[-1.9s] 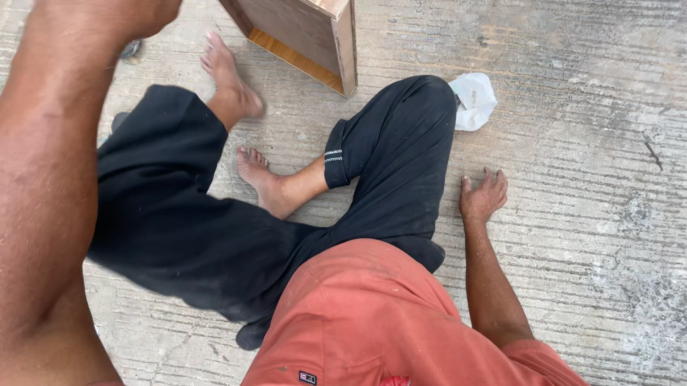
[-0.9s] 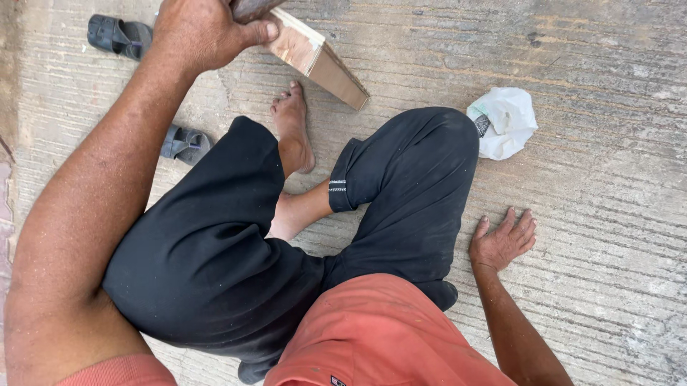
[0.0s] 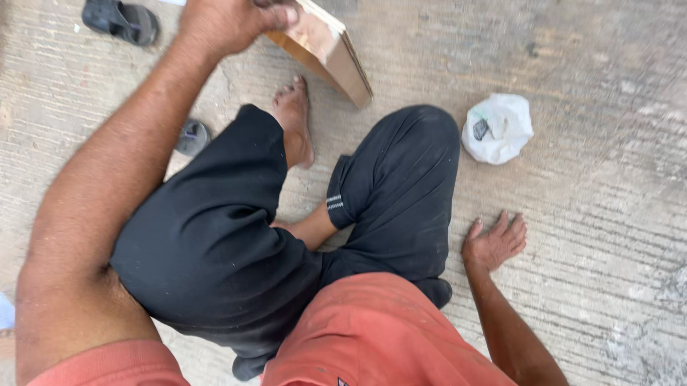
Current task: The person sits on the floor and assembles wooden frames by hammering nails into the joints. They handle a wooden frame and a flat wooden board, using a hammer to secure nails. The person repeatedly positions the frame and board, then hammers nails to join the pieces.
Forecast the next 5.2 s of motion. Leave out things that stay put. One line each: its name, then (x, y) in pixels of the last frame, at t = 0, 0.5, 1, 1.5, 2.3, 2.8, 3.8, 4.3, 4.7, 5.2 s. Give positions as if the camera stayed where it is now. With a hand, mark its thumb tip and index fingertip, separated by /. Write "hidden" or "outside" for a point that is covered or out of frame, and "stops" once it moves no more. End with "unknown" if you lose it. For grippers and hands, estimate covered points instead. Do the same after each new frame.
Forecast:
shallow wooden drawer box with plywood base: (320, 51) (325, 43) (325, 49) (326, 55) (316, 38) (252, 63) outside hidden hidden hidden
hammer with wooden handle: hidden hidden hidden (325, 13) outside outside hidden outside outside outside
left hand: (291, 20)/(277, 4) outside unknown
right hand: (478, 220)/(508, 212) (482, 210)/(512, 202) (474, 209)/(504, 201) (510, 223)/(543, 231) (507, 254)/(541, 261) unknown

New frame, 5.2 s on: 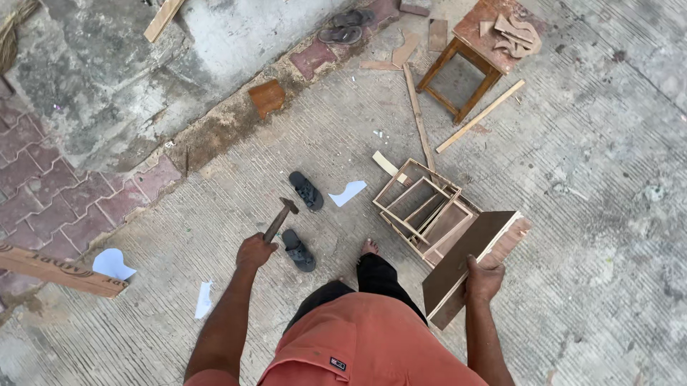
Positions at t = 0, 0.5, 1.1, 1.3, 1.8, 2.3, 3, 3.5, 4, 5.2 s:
shallow wooden drawer box with plywood base: (470, 266) (434, 113) outside outside outside outside outside outside hidden outside
hammer with wooden handle: (277, 223) (270, 251) (237, 2) outside outside outside outside outside outside outside
left hand: (282, 244)/(267, 242) (282, 279)/(269, 280) (243, 16)/(237, 25) outside outside outside outside outside outside outside
right hand: (468, 252)/(486, 259) (455, 138)/(465, 128) outside outside outside outside outside outside unknown

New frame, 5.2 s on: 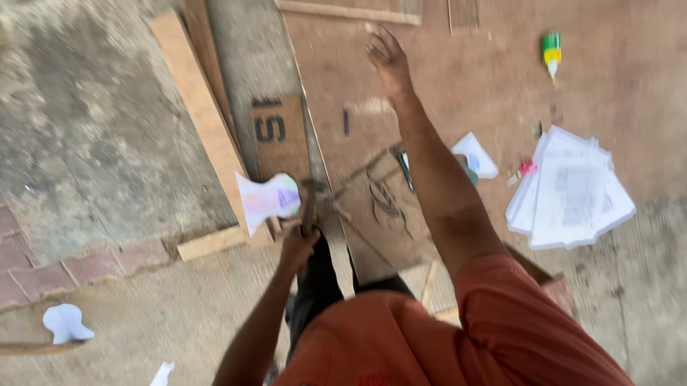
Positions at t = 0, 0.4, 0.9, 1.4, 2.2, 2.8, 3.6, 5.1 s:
hammer with wooden handle: (309, 210) (307, 215) (307, 212) (362, 233) (420, 325) (355, 350) outside outside
left hand: (323, 225)/(311, 225) (325, 238)/(317, 239) (325, 241)/(317, 245) (361, 271)/(355, 269) (386, 343)/(385, 332) (347, 363)/(354, 351) outside (329, 371)/(334, 361)
right hand: (356, 30)/outside (398, 257)/(396, 245) (449, 281)/(456, 270) (390, 347)/(398, 329) outside outside outside unknown

